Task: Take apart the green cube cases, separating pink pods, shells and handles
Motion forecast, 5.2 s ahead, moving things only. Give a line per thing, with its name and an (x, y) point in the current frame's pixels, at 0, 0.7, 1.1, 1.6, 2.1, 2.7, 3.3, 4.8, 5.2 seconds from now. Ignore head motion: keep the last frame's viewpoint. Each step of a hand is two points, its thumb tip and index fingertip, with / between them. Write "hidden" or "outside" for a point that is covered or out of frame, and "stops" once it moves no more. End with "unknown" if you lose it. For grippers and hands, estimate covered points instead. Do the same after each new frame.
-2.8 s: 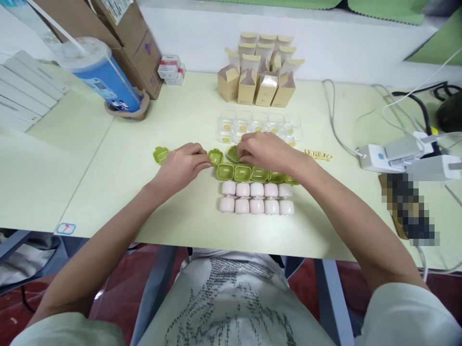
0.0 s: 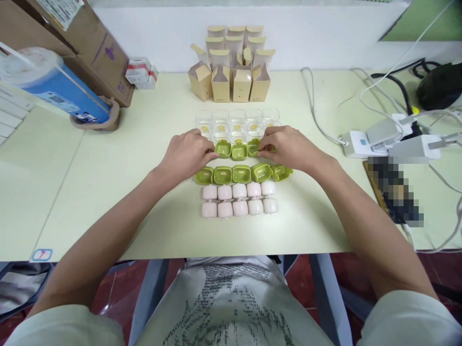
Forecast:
green plastic shell: (204, 176) (204, 176) (204, 176) (204, 176) (204, 176) (204, 176) (204, 175) (207, 156) (207, 159)
left hand: (215, 154)/(208, 158) (205, 153)/(202, 158) (207, 155)/(203, 158) (207, 155)/(204, 156) (201, 151)/(202, 156) (201, 150)/(200, 159) (209, 173)/(210, 168) (216, 177)/(210, 137) (217, 181)/(216, 144)
right hand: (262, 152)/(258, 154) (245, 157)/(243, 158) (245, 152)/(243, 158) (248, 148)/(241, 153) (270, 148)/(263, 149) (277, 148)/(263, 151) (242, 163)/(238, 164) (208, 162)/(222, 160) (208, 166)/(223, 167)

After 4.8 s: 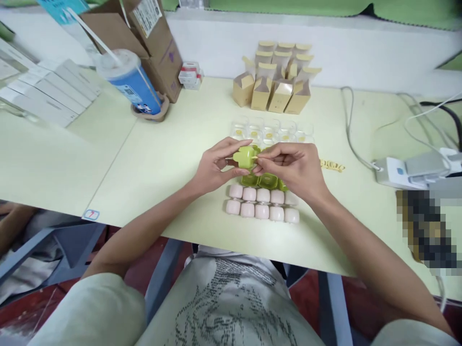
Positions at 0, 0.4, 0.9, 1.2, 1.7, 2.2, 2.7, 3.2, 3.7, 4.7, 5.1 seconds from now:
green plastic shell: (245, 157) (244, 160) (246, 163) (247, 162) (249, 175) (239, 180) (235, 185) (226, 157) (223, 167) stops
small gold handle: (256, 158) (253, 163) (256, 168) (254, 168) hidden hidden hidden (316, 140) (336, 173) stops
left hand: (247, 177)/(250, 141) (248, 181)/(253, 147) (248, 183)/(255, 148) (247, 183)/(246, 146) (238, 189)/(254, 150) (229, 174)/(258, 152) (232, 173)/(258, 158) (225, 164)/(230, 138) (227, 174)/(232, 162) stops
right hand: (248, 163)/(258, 163) (246, 166)/(258, 169) (249, 175)/(259, 171) (246, 176)/(255, 156) (242, 190)/(247, 168) (250, 164)/(239, 169) (242, 164)/(248, 182) (313, 144)/(314, 146) (334, 176)/(336, 177) (354, 176)/(338, 166) (351, 179)/(338, 173)

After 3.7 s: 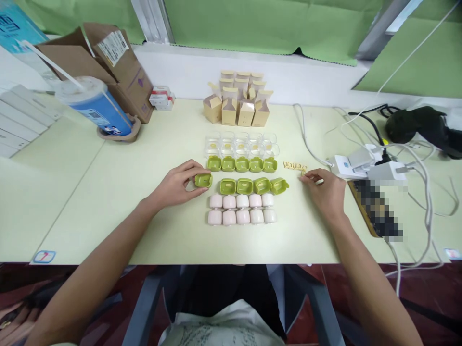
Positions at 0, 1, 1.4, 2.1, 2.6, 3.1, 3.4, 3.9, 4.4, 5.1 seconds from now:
green plastic shell: (203, 180) (205, 181) (206, 179) (209, 179) (210, 184) (213, 182) stops
green plastic shell: (227, 186) (227, 186) (227, 186) (227, 186) (228, 186) (249, 143) (246, 148) (256, 113) (254, 125) (247, 145)
left hand: (208, 186)/(211, 174) (210, 187)/(211, 177) (210, 186)/(210, 174) (200, 184)/(207, 187) (207, 180)/(208, 182) (212, 181)/(213, 179) (241, 174)/(238, 136) (257, 127)/(246, 106) (257, 150)/(250, 125) (249, 150)/(246, 152)
right hand: (302, 176)/(304, 177) (317, 174)/(304, 168) (316, 177)/(305, 173) (298, 167)/(283, 174) (231, 180)/(226, 182) (240, 143)/(243, 137) (231, 147)/(245, 142) (259, 123)/(266, 121) (255, 139)/(266, 134) (241, 164)/(249, 135)

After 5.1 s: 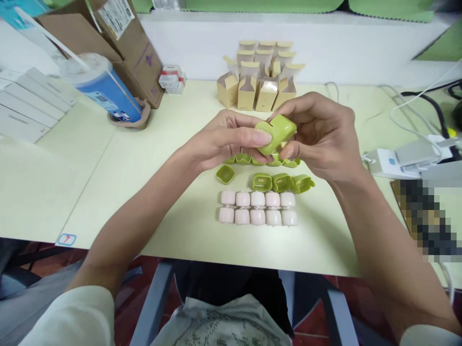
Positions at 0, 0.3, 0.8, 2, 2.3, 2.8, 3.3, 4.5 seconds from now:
green plastic shell: (275, 135) (273, 139) (268, 151) (247, 177) stops
green plastic shell: (262, 183) (262, 183) (262, 183) (262, 183) (262, 183) (262, 183) (264, 179) (276, 113)
small gold handle: (284, 144) (281, 135) (275, 119) (324, 167) stops
left hand: (276, 141)/(269, 144) (275, 144)/(263, 151) (266, 166)/(256, 157) (230, 179)/(235, 171) (222, 168)/(221, 169) (211, 173)/(215, 178) (224, 165)/(222, 172) (280, 145)/(265, 98)
right hand: (265, 159)/(276, 121) (263, 162)/(275, 132) (288, 108)/(280, 118) (335, 169)/(325, 168) (325, 170)/(323, 168) (306, 154)/(305, 157) (269, 172)/(263, 178) (280, 117)/(292, 113)

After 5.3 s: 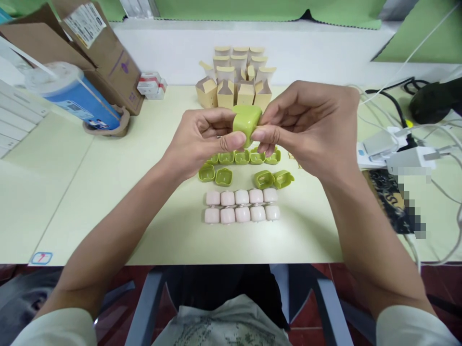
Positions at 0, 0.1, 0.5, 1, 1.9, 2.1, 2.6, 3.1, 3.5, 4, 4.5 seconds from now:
green plastic shell: (246, 123) (245, 126) (247, 133) (247, 141) (243, 175) (245, 176) (243, 176) (242, 172) (248, 176) stops
green plastic shell: (263, 179) (263, 179) (263, 179) (263, 179) (263, 179) (263, 179) (263, 179) (264, 169) (268, 126) (246, 117) (239, 104)
small gold handle: hidden (257, 130) (255, 140) (279, 155) (294, 163) (291, 163) stops
small gold handle: hidden hidden hidden hidden hidden hidden hidden hidden hidden (248, 121) (258, 108)
left hand: (259, 140)/(249, 134) (261, 139)/(250, 140) (258, 113)/(263, 143) (254, 119)/(250, 155) (241, 181)/(242, 168) (242, 184)/(241, 171) (241, 182)/(238, 172) (245, 177)/(242, 176) (253, 166)/(255, 141) (254, 137)/(236, 113) (253, 129)/(237, 109)
right hand: (237, 134)/(263, 133) (238, 138)/(267, 124) (243, 146)/(247, 111) (231, 160)/(232, 136) (301, 161)/(296, 160) (299, 162)/(294, 162) (273, 169)/(266, 171) (273, 163)/(263, 167) (258, 137)/(256, 130) (247, 116)/(246, 116) (244, 113)/(257, 107)

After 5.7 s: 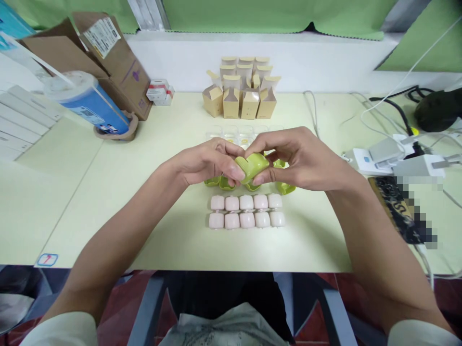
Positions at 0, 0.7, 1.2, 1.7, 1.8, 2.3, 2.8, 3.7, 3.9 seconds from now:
green plastic shell: (251, 168) (253, 186) (252, 177) (252, 178) (252, 179) (251, 178) (240, 169) stops
small gold handle: hidden (258, 176) (326, 170) (315, 173) (313, 173) stops
left hand: (245, 181)/(244, 174) (247, 201)/(248, 189) (245, 194)/(247, 175) (246, 194)/(250, 174) (247, 195)/(250, 175) (247, 195)/(250, 174) (235, 183)/(238, 169) (233, 179)/(240, 169) (236, 179)/(242, 167)
right hand: (246, 184)/(244, 170) (262, 179)/(259, 172) (330, 170)/(325, 176) (320, 174)/(309, 177) (317, 175)/(307, 178) (299, 152)/(298, 151) (296, 162)/(293, 158) (251, 183)/(262, 187) (263, 181)/(261, 187)

